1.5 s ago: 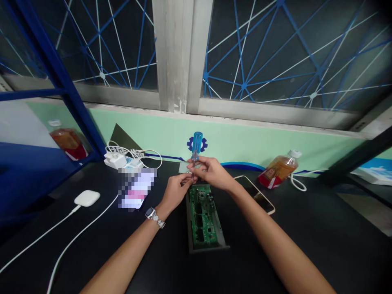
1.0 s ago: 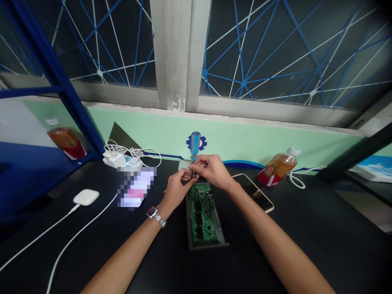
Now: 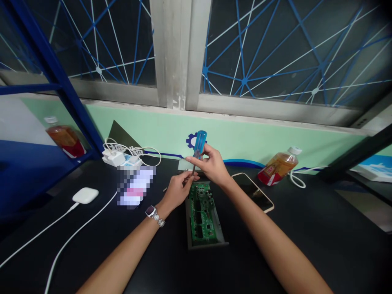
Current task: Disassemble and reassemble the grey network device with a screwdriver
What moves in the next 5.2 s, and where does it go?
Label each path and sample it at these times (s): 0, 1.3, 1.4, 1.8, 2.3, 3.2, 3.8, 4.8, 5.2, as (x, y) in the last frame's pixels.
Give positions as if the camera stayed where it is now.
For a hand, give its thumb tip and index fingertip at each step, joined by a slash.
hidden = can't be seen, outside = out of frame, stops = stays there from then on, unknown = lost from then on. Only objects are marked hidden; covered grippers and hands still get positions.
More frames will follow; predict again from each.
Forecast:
blue-handled screwdriver: (198, 152) (201, 152) (205, 148) (217, 150) (220, 151) (222, 151) (221, 151) (211, 154) (207, 151)
left hand: (195, 178)/(199, 176) (172, 183)/(172, 183) (169, 185)/(169, 186) (168, 188)/(170, 187) (172, 189)/(174, 191) (193, 186)/(191, 182) (196, 186)/(196, 183) (183, 191)/(192, 185) (197, 182)/(199, 176)
right hand: (188, 159)/(196, 157) (196, 157)/(197, 156) (199, 154)/(200, 154) (216, 148)/(213, 153) (218, 148)/(217, 153) (215, 149)/(221, 150) (212, 151)/(216, 151) (204, 156)/(207, 154) (199, 158)/(201, 157)

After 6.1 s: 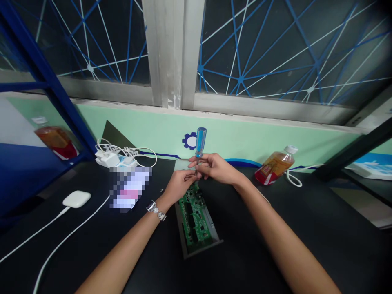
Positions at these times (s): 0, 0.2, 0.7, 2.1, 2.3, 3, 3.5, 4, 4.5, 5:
blue-handled screwdriver: (199, 152) (200, 152) (199, 152) (200, 152) (200, 152) (199, 152) (200, 151) (200, 152) (202, 150) (218, 146)
left hand: (199, 176)/(202, 178) (200, 178)/(203, 176) (201, 177)/(197, 177) (198, 176)/(202, 179) (201, 177)/(201, 174) (198, 176)/(202, 175) (198, 176)/(202, 176) (197, 176)/(201, 177) (184, 182)/(194, 180) (197, 242)/(200, 213)
right hand: (196, 168)/(191, 165) (197, 167)/(194, 167) (193, 165)/(199, 167) (195, 168)/(192, 166) (194, 166)/(195, 168) (198, 159)/(196, 158) (198, 159)/(193, 156) (196, 157)/(199, 156) (197, 157)/(203, 156) (216, 140)/(219, 145)

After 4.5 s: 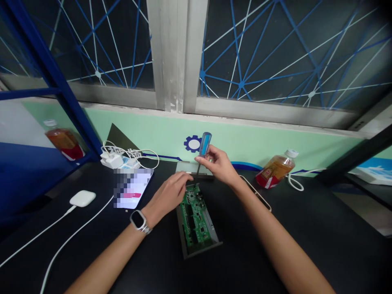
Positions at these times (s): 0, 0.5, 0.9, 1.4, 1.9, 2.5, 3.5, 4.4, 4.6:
blue-handled screwdriver: (203, 154) (218, 150) (221, 147) (218, 148) (211, 152) (214, 155) (214, 156) (216, 153) (207, 155)
grey network device chassis with green circuit board: (197, 220) (198, 220) (194, 232) (192, 224) (194, 219) stops
left hand: (185, 184)/(195, 182) (197, 242)/(200, 215) (207, 202)/(207, 198) (186, 186)/(188, 188) (165, 189)/(166, 188) (182, 178)/(182, 179) (179, 174)/(180, 173) (190, 180)/(191, 179) (191, 185)/(194, 184)
right hand: (198, 160)/(204, 159) (216, 144)/(219, 148) (220, 142)/(221, 147) (221, 141)/(219, 143) (211, 146)/(210, 147) (216, 146)/(215, 151) (211, 149)/(218, 152) (208, 150)/(211, 147) (198, 161)/(201, 152)

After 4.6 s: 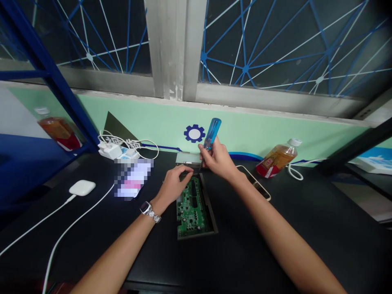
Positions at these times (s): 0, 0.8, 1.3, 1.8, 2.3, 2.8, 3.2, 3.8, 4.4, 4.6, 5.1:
blue-handled screwdriver: (209, 143) (205, 144) (199, 143) (206, 144) (206, 144) (205, 144) (204, 144) (203, 144) (205, 143) (203, 144) (206, 144)
left hand: (192, 174)/(195, 173) (204, 172)/(202, 172) (201, 170)/(204, 172) (204, 172)/(204, 166) (202, 171)/(203, 171) (202, 171)/(205, 166) (204, 172)/(200, 171) (200, 171)/(205, 173) (202, 171)/(202, 170) (202, 171)/(203, 170) (201, 170)/(206, 169)
right hand: (199, 149)/(202, 140) (196, 152)/(199, 152) (199, 161)/(193, 160) (199, 159)/(201, 163) (195, 160)/(201, 159) (200, 159)/(197, 159) (195, 159)/(203, 160) (201, 161)/(195, 160) (196, 159)/(203, 160) (201, 155)/(197, 151) (200, 150)/(209, 152)

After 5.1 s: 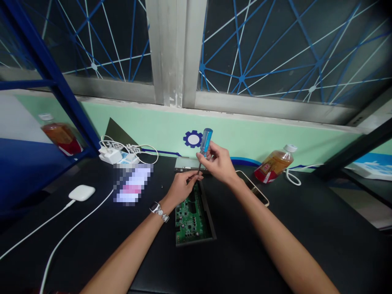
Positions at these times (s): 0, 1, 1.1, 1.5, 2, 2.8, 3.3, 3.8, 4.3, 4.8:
blue-handled screwdriver: (204, 150) (203, 152) (203, 151) (209, 146) (184, 167) (185, 167) (200, 155) (203, 153) (202, 152) (191, 146)
small silver screw: (162, 187) (162, 187) (162, 187) (162, 187) (162, 187) (159, 189) (169, 183) (173, 179) (176, 182) hidden
left hand: (199, 176)/(204, 174) (186, 179)/(187, 183) (186, 179)/(187, 183) (164, 174)/(164, 175) (161, 182)/(163, 184) (161, 182)/(164, 182) (167, 183)/(170, 181) (177, 182)/(174, 184) (176, 183)/(175, 184) (179, 180)/(176, 184)
right hand: (198, 156)/(207, 158) (198, 159)/(209, 165) (198, 159)/(208, 165) (201, 147)/(199, 150) (182, 165)/(179, 170) (183, 163)/(180, 169) (199, 149)/(197, 155) (203, 146)/(201, 153) (199, 149)/(196, 153) (187, 145)/(185, 150)

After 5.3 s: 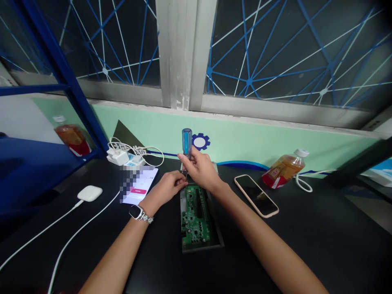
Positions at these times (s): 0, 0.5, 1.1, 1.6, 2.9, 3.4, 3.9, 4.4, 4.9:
left hand: (187, 183)/(187, 185) (190, 183)/(190, 180) (190, 177)/(194, 179) (192, 180)/(189, 176) (192, 178)/(191, 179) (193, 179)/(191, 174) (191, 177)/(193, 181) (190, 177)/(194, 178) (186, 183)/(187, 184)
right hand: (180, 157)/(183, 160) (182, 159)/(183, 161) (187, 169)/(182, 166) (184, 167)/(190, 169) (183, 166)/(187, 163) (186, 167)/(190, 168) (186, 167)/(184, 166) (187, 161)/(184, 158) (187, 158)/(195, 159)

